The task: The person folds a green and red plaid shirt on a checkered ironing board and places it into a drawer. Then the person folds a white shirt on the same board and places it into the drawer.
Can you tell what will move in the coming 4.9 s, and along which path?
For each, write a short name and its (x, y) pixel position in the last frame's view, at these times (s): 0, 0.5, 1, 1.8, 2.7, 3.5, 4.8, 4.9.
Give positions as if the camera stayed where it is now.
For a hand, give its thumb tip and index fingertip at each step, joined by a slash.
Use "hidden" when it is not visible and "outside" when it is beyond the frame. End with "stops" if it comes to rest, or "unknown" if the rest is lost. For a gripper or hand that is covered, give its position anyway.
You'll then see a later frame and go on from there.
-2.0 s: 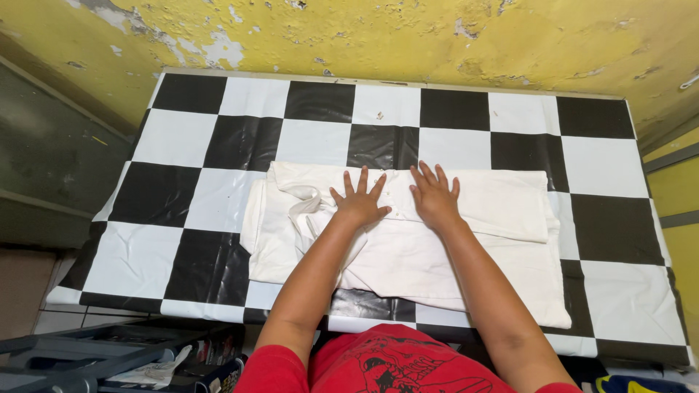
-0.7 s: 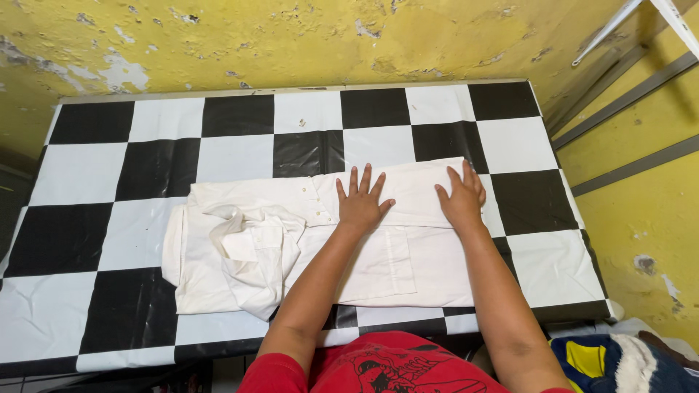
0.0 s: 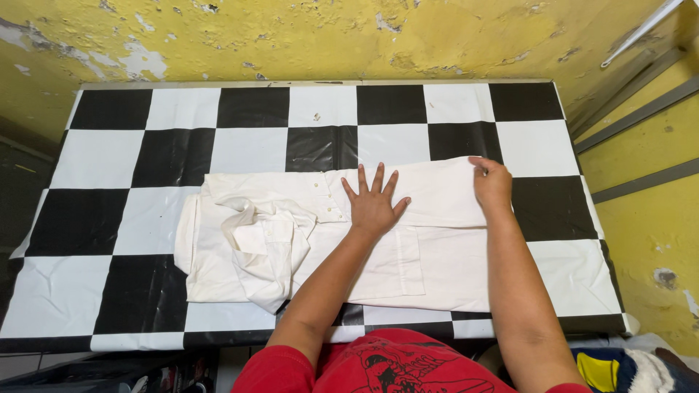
white button-up shirt: (341, 236) (344, 236) (338, 237) (348, 246) (330, 252) (317, 249) stops
left hand: (409, 200)/(395, 173) (405, 194)/(399, 172) (407, 199)/(404, 175) (344, 208)/(329, 184) (244, 219)/(250, 207) (272, 242)/(297, 228) (282, 244)/(291, 251) (263, 239)/(275, 257)
right hand: (476, 165)/(470, 157) (476, 201)/(481, 181) (412, 196)/(413, 176) (353, 210)/(348, 190) (290, 228)/(279, 209) (331, 225)/(321, 231) (310, 261)/(305, 256) (310, 265)/(302, 260)

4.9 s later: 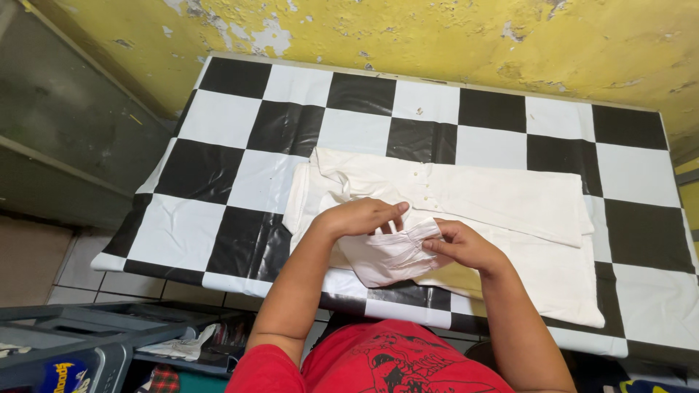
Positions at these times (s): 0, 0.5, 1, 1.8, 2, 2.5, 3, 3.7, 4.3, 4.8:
left hand: (403, 209)/(395, 230) (352, 245)/(336, 245) (336, 176)/(331, 169) (377, 163)/(357, 191) (373, 185)/(356, 183) (369, 174)/(361, 175) (365, 162)/(355, 164) (378, 165)/(366, 173) (445, 180)/(436, 176) (446, 173)/(441, 168)
right hand: (427, 245)/(417, 239) (454, 217)/(443, 212) (495, 250)/(482, 244) (552, 215)/(544, 200) (553, 208)/(545, 200) (417, 246)/(411, 230) (417, 242)/(406, 233) (439, 220)/(434, 213) (538, 224)/(546, 216) (556, 218)/(557, 205)

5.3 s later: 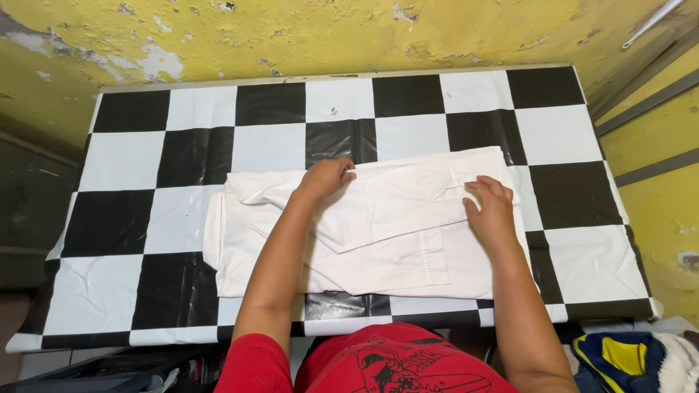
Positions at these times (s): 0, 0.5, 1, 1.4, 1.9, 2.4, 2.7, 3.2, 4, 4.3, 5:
left hand: (354, 175)/(349, 169) (295, 185)/(291, 182) (279, 188)/(275, 190) (285, 191)/(280, 187) (284, 201)/(286, 188) (278, 187)/(274, 183) (276, 186)/(271, 187) (259, 182)/(258, 183) (259, 176)/(259, 163) (338, 226)/(335, 196) (351, 250)/(370, 226)
right hand: (465, 201)/(466, 186) (347, 250)/(334, 238) (392, 201)/(391, 189) (436, 187)/(465, 164) (433, 174)/(446, 174) (449, 171)/(458, 165) (367, 216)/(367, 199) (325, 262)/(318, 255) (306, 213)/(297, 203) (383, 200)/(383, 182) (464, 196)/(468, 187)

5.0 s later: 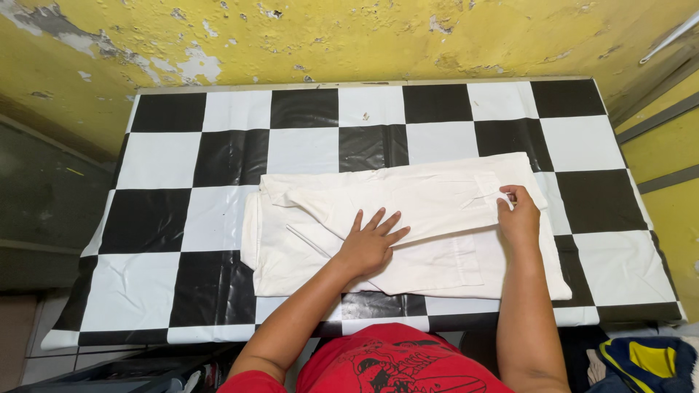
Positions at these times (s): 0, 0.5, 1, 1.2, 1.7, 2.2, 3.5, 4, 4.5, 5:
white button-up shirt: (402, 229) (404, 226) (415, 230) (408, 225) (411, 225) (406, 224) (411, 227) (379, 225) (365, 224) (355, 233)
left hand: (390, 251)/(409, 228) (410, 230)/(406, 200) (419, 233)/(414, 203) (445, 233)/(433, 200) (524, 229)/(511, 196) (522, 227)/(511, 195) (518, 214)/(513, 191) (411, 188)/(441, 183) (386, 206)/(386, 180) (346, 213)/(325, 183)
right hand: (499, 201)/(503, 193) (445, 207)/(450, 186) (460, 213)/(465, 192) (482, 224)/(488, 201) (555, 225)/(562, 203) (530, 226)/(528, 206) (541, 207)/(528, 183) (439, 207)/(428, 184) (450, 188)/(436, 175) (415, 221)/(411, 198)

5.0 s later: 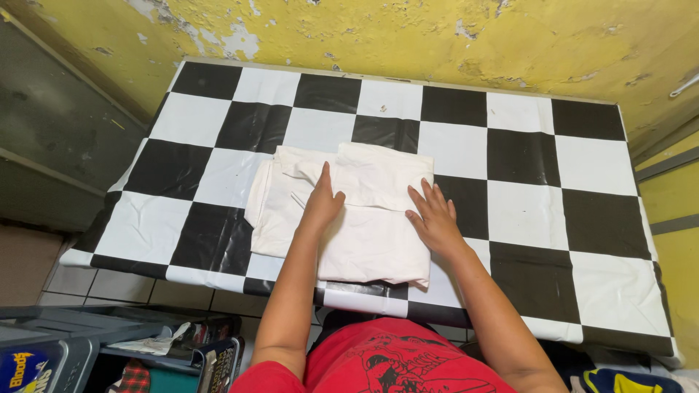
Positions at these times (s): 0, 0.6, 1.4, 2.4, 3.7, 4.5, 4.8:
left hand: (345, 193)/(330, 162) (344, 201)/(348, 188) (336, 205)/(330, 202) (340, 196)/(331, 196) (398, 229)/(398, 202) (397, 206)/(395, 182) (395, 172)/(393, 151)
right hand: (409, 212)/(410, 190) (383, 219)/(382, 195) (371, 187)/(372, 183) (408, 203)/(402, 196) (419, 279)/(423, 244) (432, 226)/(430, 219) (407, 178)/(411, 159)

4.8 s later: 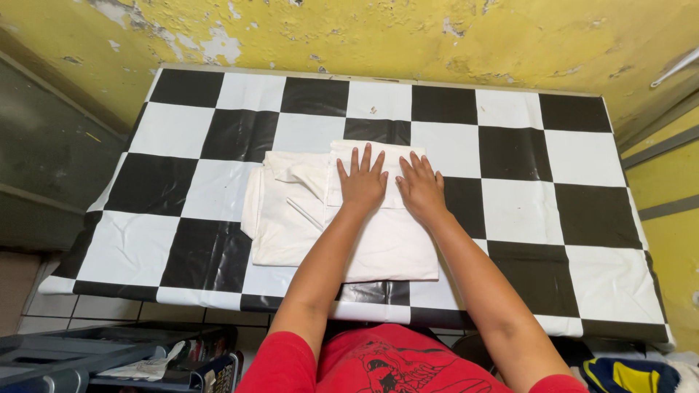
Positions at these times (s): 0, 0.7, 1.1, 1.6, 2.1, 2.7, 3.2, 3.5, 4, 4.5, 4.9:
white button-up shirt: (347, 212) (347, 213) (347, 214) (406, 211) (400, 199) (354, 210) (357, 210) (356, 210) (357, 210) (392, 165) (406, 186)
left hand: (387, 174)/(383, 153) (381, 198)/(373, 175) (377, 211)/(370, 187) (426, 207)/(417, 183) (370, 170)/(389, 167) (319, 204)/(311, 180) (374, 201)/(370, 176) (372, 204)/(368, 181) (372, 203)/(367, 180) (345, 175)/(344, 154) (308, 167)/(312, 154)
right hand: (399, 180)/(402, 160) (424, 213)/(426, 193) (424, 214)/(426, 192) (477, 199)/(478, 171) (420, 183)/(424, 149) (420, 182)/(416, 169) (386, 204)/(388, 181) (406, 205)/(411, 182) (399, 198)/(394, 195) (412, 166)/(407, 136) (409, 210)/(376, 188)

